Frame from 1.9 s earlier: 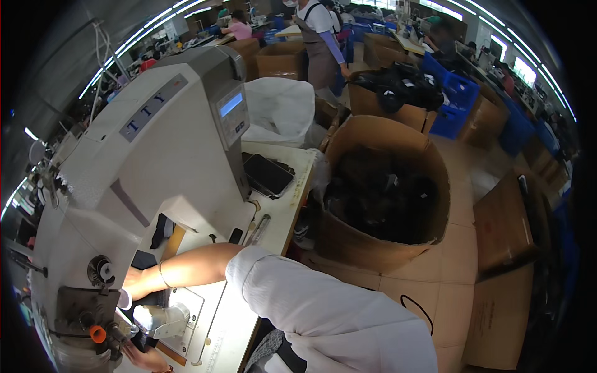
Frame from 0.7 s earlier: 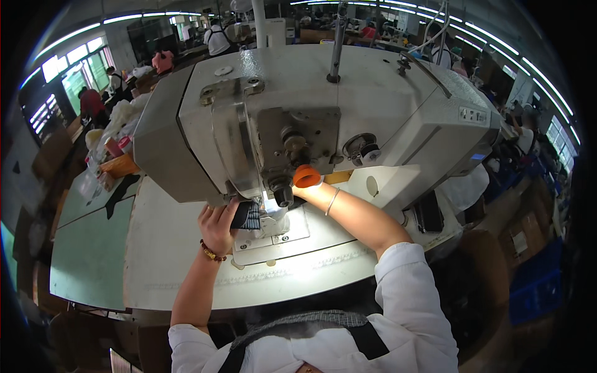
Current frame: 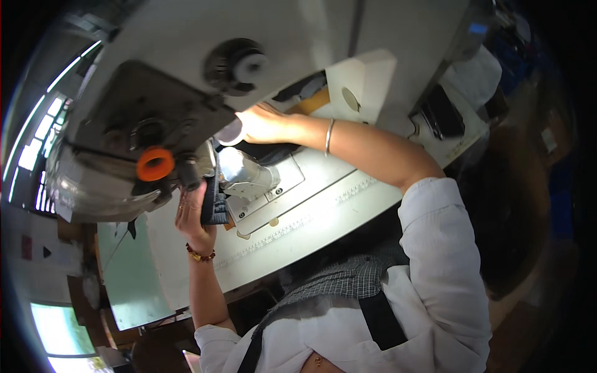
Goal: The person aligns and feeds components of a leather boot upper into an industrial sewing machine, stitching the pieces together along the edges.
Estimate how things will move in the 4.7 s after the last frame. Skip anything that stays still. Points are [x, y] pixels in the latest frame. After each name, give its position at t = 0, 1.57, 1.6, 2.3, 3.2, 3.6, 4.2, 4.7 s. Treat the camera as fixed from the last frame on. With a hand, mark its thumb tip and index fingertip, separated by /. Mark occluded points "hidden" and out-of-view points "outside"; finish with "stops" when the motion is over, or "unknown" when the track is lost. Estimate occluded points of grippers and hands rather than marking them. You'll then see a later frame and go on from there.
brown and black leather boot upper: [215, 191] [217, 188] [217, 187] [225, 183] [216, 204] [219, 203] [224, 204] [218, 203]
left hand: [207, 201]/[203, 183] [206, 198]/[202, 177] [207, 198]/[202, 178] [212, 202]/[207, 178] [228, 232]/[224, 203] [225, 231]/[224, 205] [220, 224]/[221, 201] [222, 222]/[221, 198]
right hand: [233, 129]/[222, 124] [228, 139]/[223, 127] [229, 141]/[223, 128] [240, 138]/[236, 133] [257, 148]/[231, 155] [263, 149]/[247, 153] [253, 145]/[241, 144] [259, 155]/[244, 153]

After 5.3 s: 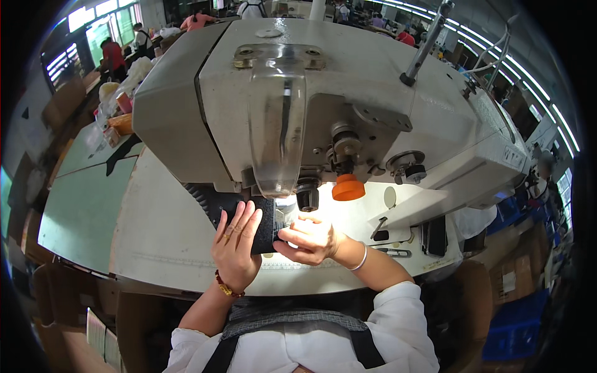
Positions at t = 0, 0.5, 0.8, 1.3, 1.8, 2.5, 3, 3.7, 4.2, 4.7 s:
brown and black leather boot upper: [238, 213] [238, 215] [239, 216] [240, 216] [219, 212] [191, 204] [192, 232] [190, 224] [246, 261] [256, 262]
left hand: [246, 240]/[258, 213] [256, 240]/[260, 240] [252, 234]/[260, 233] [244, 225]/[250, 223] [241, 211]/[253, 203] [266, 219]/[256, 205] [268, 224]/[261, 207] [265, 209]/[259, 200] [210, 273]/[205, 237] [256, 215]/[257, 204]
right hand: [285, 246]/[280, 245] [290, 243]/[283, 244] [290, 238]/[282, 237] [291, 228]/[285, 223] [298, 220]/[289, 212] [276, 242]/[269, 224] [268, 257]/[260, 237] [266, 243]/[270, 232] [285, 234]/[283, 225] [296, 226]/[294, 211]

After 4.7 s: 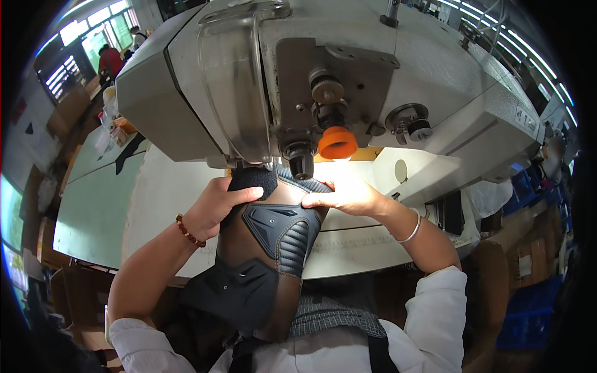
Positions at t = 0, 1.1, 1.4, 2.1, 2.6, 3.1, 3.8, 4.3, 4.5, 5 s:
brown and black leather boot upper: [263, 244] [222, 228] [212, 217] [226, 200] [229, 216] [227, 214] [219, 211] [205, 211] stops
left hand: [260, 195]/[262, 185] [257, 165]/[265, 153] [255, 166]/[261, 154] [236, 240]/[238, 178] [249, 269]/[240, 214] [240, 238]/[246, 213] [242, 234]/[247, 212] [235, 226]/[242, 204] [233, 226]/[242, 202] [231, 221]/[241, 195]
right hand: [302, 204]/[300, 189] [289, 203]/[289, 204] [282, 206]/[282, 210] [274, 215]/[277, 221] [281, 218]/[304, 232] [319, 187]/[308, 177] [304, 201]/[291, 195] [299, 205]/[293, 194] [298, 206]/[291, 193] [298, 197]/[293, 188]

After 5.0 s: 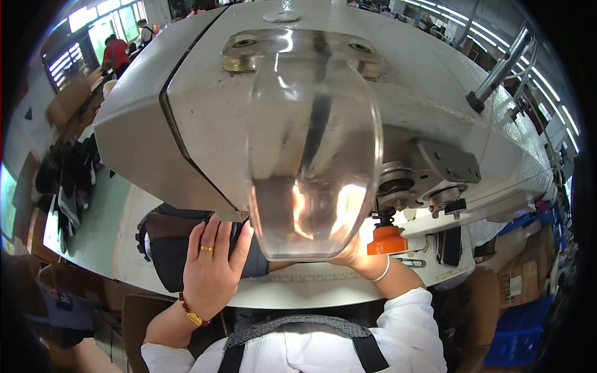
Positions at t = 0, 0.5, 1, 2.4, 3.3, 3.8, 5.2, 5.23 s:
brown and black leather boot upper: [205, 241] [179, 239] [163, 238] hidden hidden hidden [263, 219] [264, 219]
left hand: [233, 254]/[245, 229] [229, 252]/[234, 233] [229, 252]/[243, 215] [238, 234]/[242, 213] [221, 223]/[231, 206] [226, 206]/[236, 190] [261, 229]/[257, 211] [261, 230]/[257, 210]
right hand: [304, 230]/[299, 222] [302, 230]/[298, 213] [310, 235]/[301, 225] [312, 224]/[299, 213] [309, 231]/[299, 212] [306, 234]/[296, 213] [306, 243]/[309, 224] [305, 243]/[309, 225]

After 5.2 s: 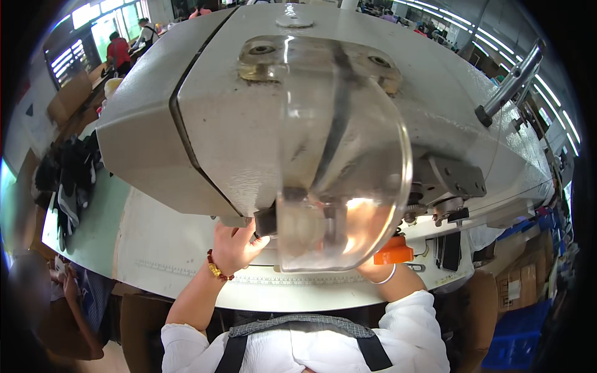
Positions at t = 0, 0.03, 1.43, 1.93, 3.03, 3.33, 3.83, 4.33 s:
brown and black leather boot upper: [265, 222] [266, 222] [208, 201] [224, 232] [196, 239] [196, 239] [193, 234] [191, 241]
left hand: [262, 232]/[259, 214] [262, 233]/[259, 213] [150, 167]/[142, 168] [194, 257]/[185, 230] [268, 223]/[263, 219] [267, 219]/[259, 216] [262, 214]/[258, 206] [267, 219]/[258, 207]
right hand: [307, 247]/[311, 228] [307, 247]/[311, 229] [275, 265]/[271, 237] [262, 268]/[261, 263] [261, 275]/[268, 273] [262, 272]/[269, 271] [263, 263]/[269, 269] [268, 264]/[270, 258]

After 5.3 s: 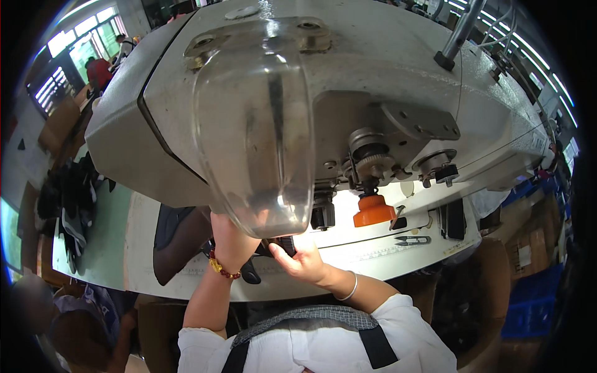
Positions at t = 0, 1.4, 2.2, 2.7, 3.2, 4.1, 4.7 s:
brown and black leather boot upper: [194, 238] [268, 270] [269, 266] [269, 264] [265, 262] [251, 253] [207, 226]
left hand: [263, 207]/[255, 197] [260, 198]/[263, 186] [256, 194]/[260, 179] [257, 196]/[253, 167] [253, 195]/[253, 169] [258, 194]/[262, 165] [278, 242]/[275, 220]
right hand: [271, 250]/[270, 237] [313, 209]/[300, 197] [314, 205]/[305, 194] [315, 199]/[306, 191] [318, 199]/[311, 197] [311, 209]/[308, 196] [269, 277]/[272, 275]

